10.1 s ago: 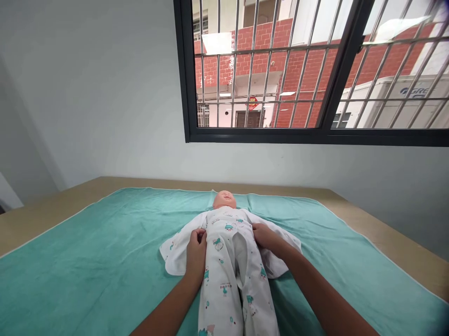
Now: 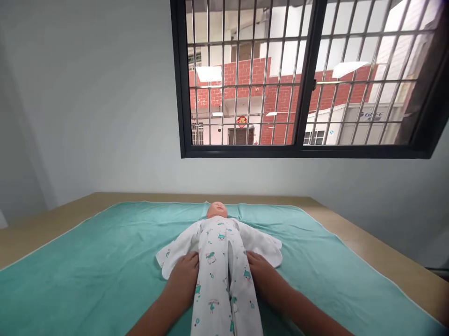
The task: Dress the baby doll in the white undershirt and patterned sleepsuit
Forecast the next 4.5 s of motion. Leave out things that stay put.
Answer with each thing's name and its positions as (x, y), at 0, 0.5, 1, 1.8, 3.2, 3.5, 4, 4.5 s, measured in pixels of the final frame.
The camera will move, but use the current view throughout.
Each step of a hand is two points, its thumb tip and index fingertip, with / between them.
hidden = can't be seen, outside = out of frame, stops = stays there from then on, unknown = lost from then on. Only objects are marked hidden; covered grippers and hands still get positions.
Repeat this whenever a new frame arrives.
white patterned baby shirt: (218, 230) (218, 230) (220, 226) (220, 229) (216, 246) (215, 246) (221, 247) (225, 239)
white patterned baby pants: (223, 278) (224, 262) (226, 265) (223, 305) stops

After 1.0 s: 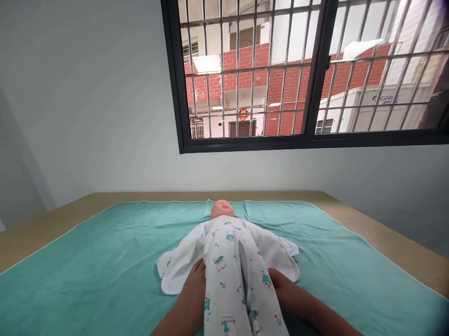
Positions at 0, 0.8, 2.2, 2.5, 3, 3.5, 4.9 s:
white patterned baby shirt: (224, 230) (225, 235) (220, 253) (219, 254) (226, 255) (231, 247) (233, 256)
white patterned baby pants: (234, 278) outside stops
left hand: (223, 273)/(226, 254) (224, 335)/(233, 331) (177, 251)/(176, 261) (185, 255)/(187, 256) (192, 243)/(197, 234) (263, 277)/(275, 276) (240, 281)/(239, 280)
right hand: (255, 297)/(242, 286) (260, 310)/(244, 299) (226, 232)/(232, 235) (215, 278)/(207, 277) (242, 280)/(224, 256) (232, 294)/(217, 270) (249, 257)/(252, 270)

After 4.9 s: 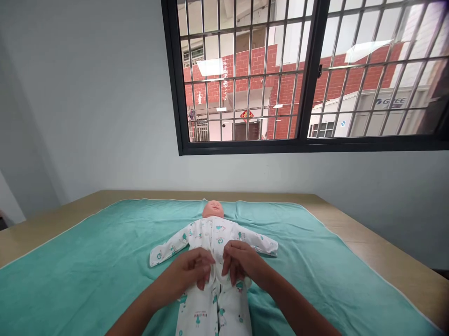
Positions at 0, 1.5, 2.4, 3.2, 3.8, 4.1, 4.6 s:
left hand: (210, 261)/(211, 262) (212, 250)/(215, 247) (211, 248)/(211, 251) (211, 248)/(211, 247) (211, 250)/(208, 243) (207, 243)/(206, 239) (211, 235)/(209, 236)
right hand: (224, 246)/(226, 257) (217, 245)/(222, 251) (213, 253)/(214, 254) (210, 255)/(215, 258) (216, 247)/(215, 248) (217, 242)/(216, 239) (207, 229)/(215, 236)

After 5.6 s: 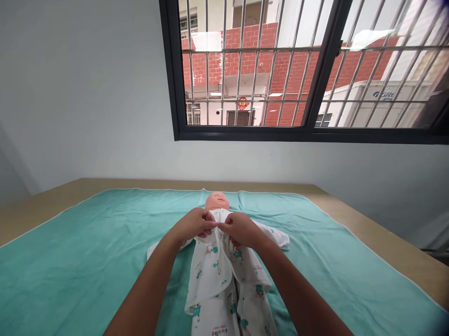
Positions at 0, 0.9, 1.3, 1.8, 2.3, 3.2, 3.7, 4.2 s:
left hand: (218, 225)/(215, 228) (226, 222)/(222, 224) (226, 223)/(221, 224) (224, 226)/(222, 227) (220, 228)/(220, 219) (215, 212)/(219, 211) (218, 207)/(220, 207) (222, 206)/(224, 205)
right hand: (222, 227)/(232, 232) (227, 222)/(227, 227) (227, 225)/(226, 227) (223, 230)/(226, 229) (226, 225)/(226, 226) (218, 211)/(224, 217) (222, 207)/(223, 210) (224, 206)/(226, 211)

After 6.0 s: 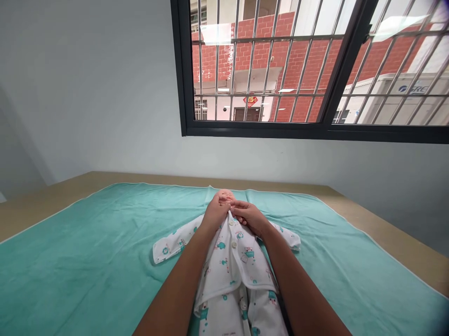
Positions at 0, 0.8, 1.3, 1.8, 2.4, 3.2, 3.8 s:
left hand: (231, 206)/(230, 200) (229, 210)/(229, 200) (227, 212)/(232, 202) (222, 203)/(226, 204) (196, 230)/(197, 225) (236, 209)/(230, 213) (195, 240)/(192, 234)
right hand: (231, 210)/(228, 206) (230, 205)/(233, 210) (230, 207)/(236, 213) (236, 204)/(239, 207) (266, 232)/(263, 227) (277, 237)/(275, 235) (289, 230)/(285, 237)

